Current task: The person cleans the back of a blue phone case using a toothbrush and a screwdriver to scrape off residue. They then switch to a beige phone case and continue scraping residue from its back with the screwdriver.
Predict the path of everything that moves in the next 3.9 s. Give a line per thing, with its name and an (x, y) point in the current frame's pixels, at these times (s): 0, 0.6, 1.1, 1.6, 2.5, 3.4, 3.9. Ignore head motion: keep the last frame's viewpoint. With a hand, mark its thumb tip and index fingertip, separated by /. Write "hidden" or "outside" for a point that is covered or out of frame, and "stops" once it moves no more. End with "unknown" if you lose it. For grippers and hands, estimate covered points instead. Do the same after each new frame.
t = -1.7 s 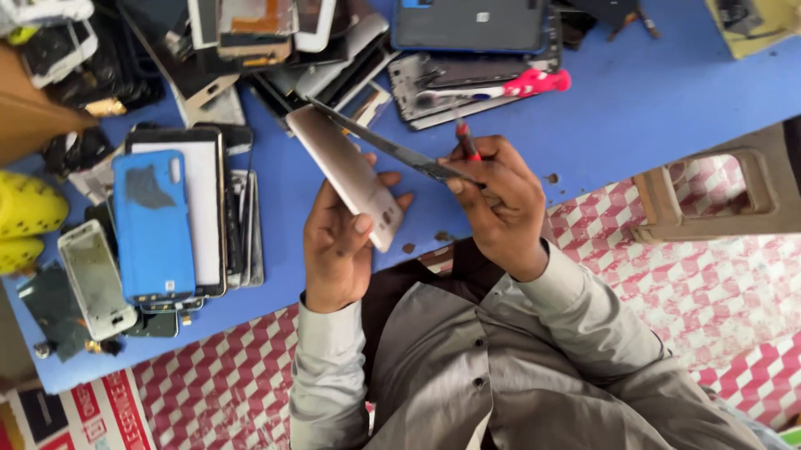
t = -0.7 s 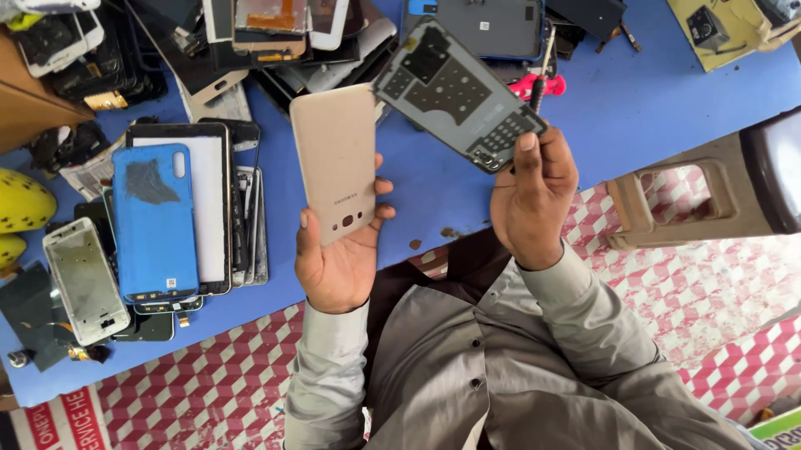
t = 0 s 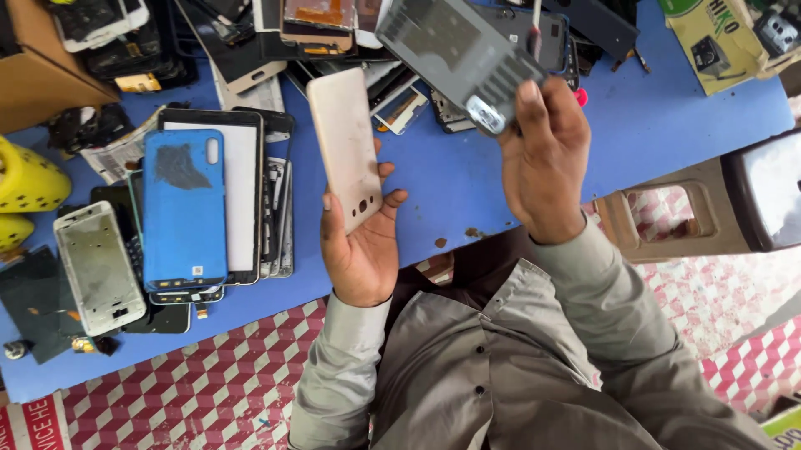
beige phone back cover: (345, 150) (408, 155) (496, 190) (491, 195) (479, 201) stops
dark gray phone back panel: (458, 56) outside stops
red and black screwdriver: (534, 45) (539, 153) (640, 210) (571, 222) (580, 255) (564, 261) (535, 264)
left hand: (323, 194)/(349, 142) (422, 211)/(374, 152) (494, 228)/(474, 171) (490, 266)/(464, 211) (497, 274)/(474, 182) (495, 265)/(474, 187) (495, 264)/(475, 188)
right hand: (532, 87)/(521, 112) (507, 185)/(528, 142) (662, 214)/(631, 196) (560, 219)/(558, 208) (556, 257)/(562, 242) (539, 256)/(537, 239) (519, 259)/(520, 239)

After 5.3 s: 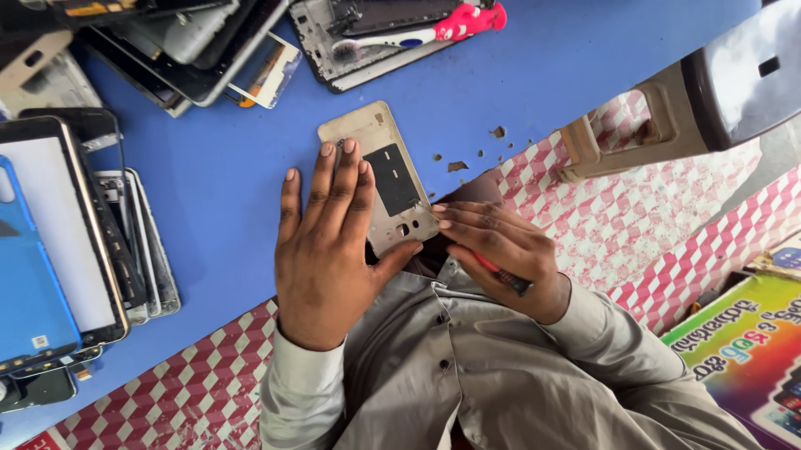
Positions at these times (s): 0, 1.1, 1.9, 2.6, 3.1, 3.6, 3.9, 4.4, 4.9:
beige phone back cover: (378, 179) (371, 169) (386, 180) (381, 178) (370, 165) stops
red and black screwdriver: (478, 255) (476, 225) (489, 241) (496, 220) (471, 204) (474, 196) stops
left hand: (417, 244)/(362, 165) (412, 232)/(358, 158) (426, 240)/(369, 165) (421, 232)/(366, 159) (407, 225)/(358, 155) stops
right hand: (453, 246)/(449, 224) (448, 213)/(441, 194) (455, 231)/(452, 219) (462, 218)/(454, 202) (435, 204)/(427, 190) (438, 199)/(434, 192) stops

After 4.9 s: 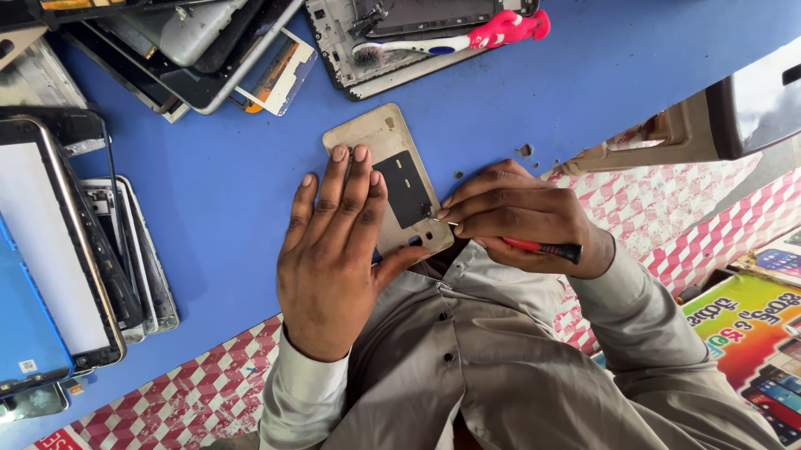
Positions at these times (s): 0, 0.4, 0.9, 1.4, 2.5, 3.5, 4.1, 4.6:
beige phone back cover: (388, 186) (388, 185) (388, 186) (389, 185) (390, 185) (392, 185) (393, 192) (400, 221)
red and black screwdriver: (506, 240) (507, 240) (507, 238) (508, 235) (511, 234) (514, 236) (517, 238) (526, 256)
left hand: (429, 251)/(376, 175) (426, 254)/(377, 174) (426, 253)/(376, 173) (426, 253)/(380, 175) (425, 251)/(379, 173) (424, 251)/(379, 174) (426, 255)/(379, 179) (432, 272)/(382, 200)
right hand: (465, 236)/(463, 230) (469, 236)/(464, 230) (472, 232)/(466, 227) (468, 230)/(466, 228) (469, 231)/(468, 227) (471, 230)/(471, 229) (474, 227)/(473, 225) (487, 259)/(481, 253)

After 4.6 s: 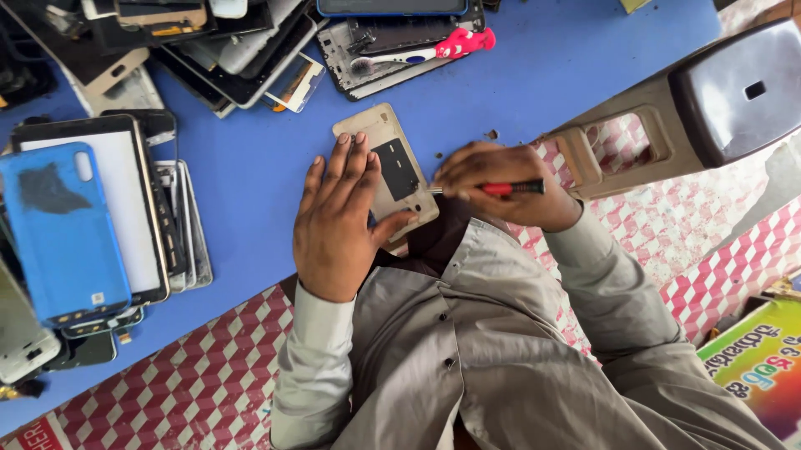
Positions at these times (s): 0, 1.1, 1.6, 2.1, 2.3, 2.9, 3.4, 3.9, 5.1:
beige phone back cover: (386, 172) (386, 179) (381, 170) (367, 152) stops
red and black screwdriver: (484, 189) (479, 209) (477, 188) (455, 180) (454, 176) (452, 180) (441, 192) (448, 179) (446, 166)
left hand: (415, 216)/(371, 156) (414, 228)/(376, 162) (408, 216)/(369, 153) (398, 201)/(361, 143) (397, 201)/(363, 145) (399, 192)/(360, 139) (399, 200)/(360, 138) (400, 199)/(358, 137) (398, 201)/(361, 147)
right hand: (455, 196)/(449, 190) (448, 214)/(439, 207) (444, 198)/(435, 187) (425, 186)/(422, 175) (420, 183)/(421, 175) (417, 186)/(414, 177) (408, 195)/(403, 180) (419, 188)/(415, 174) (421, 182)/(416, 169)

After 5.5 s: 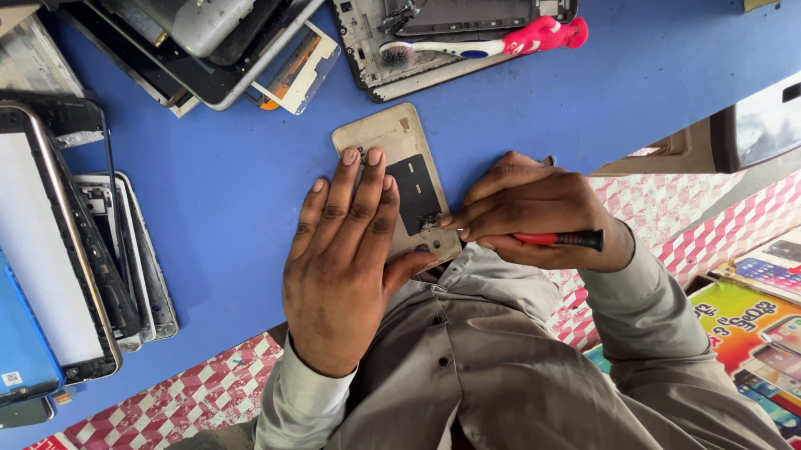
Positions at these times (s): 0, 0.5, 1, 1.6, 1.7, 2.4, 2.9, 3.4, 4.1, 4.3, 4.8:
red and black screwdriver: (517, 236) (518, 236) (519, 236) (509, 246) (514, 241) (517, 235) (513, 236) (506, 242) (537, 234) (520, 248) (523, 250)
right hand: (472, 245)/(469, 234) (471, 241)/(472, 231) (472, 245)/(473, 234) (468, 253)/(468, 242) (467, 252)/(464, 240) (466, 241)/(463, 235) (465, 251)/(461, 240) (459, 253)/(454, 240) (493, 253)/(489, 220) (477, 259)/(478, 236) (473, 253)/(476, 238)

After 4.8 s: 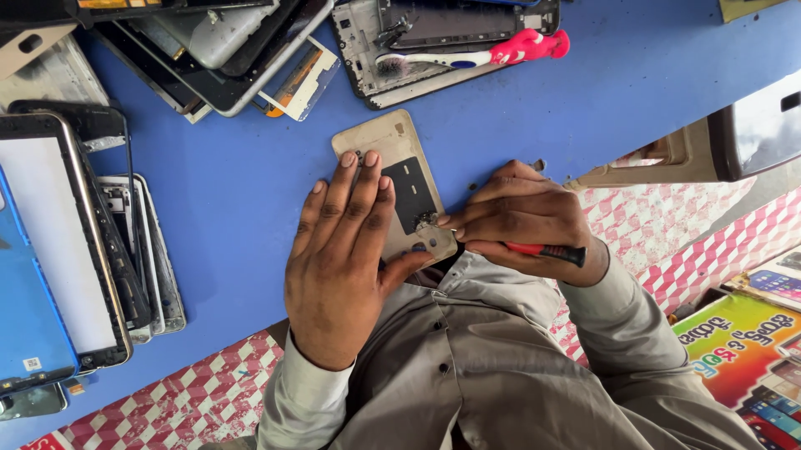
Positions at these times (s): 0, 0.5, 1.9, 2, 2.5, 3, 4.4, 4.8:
beige phone back cover: (394, 191) (397, 192) (396, 198) (396, 199) (399, 208) (395, 194) (386, 178) (386, 176)
red and black screwdriver: (509, 244) (513, 243) (504, 281) (497, 291) (487, 307) (474, 286) (487, 245) (499, 246)
left hand: (430, 261)/(386, 178) (436, 259)/(386, 184) (436, 265)/(388, 187) (437, 263)/(387, 189) (440, 269)/(391, 194) (436, 258)/(387, 183) (431, 235)/(385, 162) (431, 236)/(385, 164)
right hand: (463, 247)/(465, 232) (467, 255)/(469, 233) (454, 269)/(463, 255) (446, 271)/(458, 258) (439, 273)/(451, 265) (432, 258)/(444, 249) (451, 228)/(448, 206) (459, 230)/(462, 213)

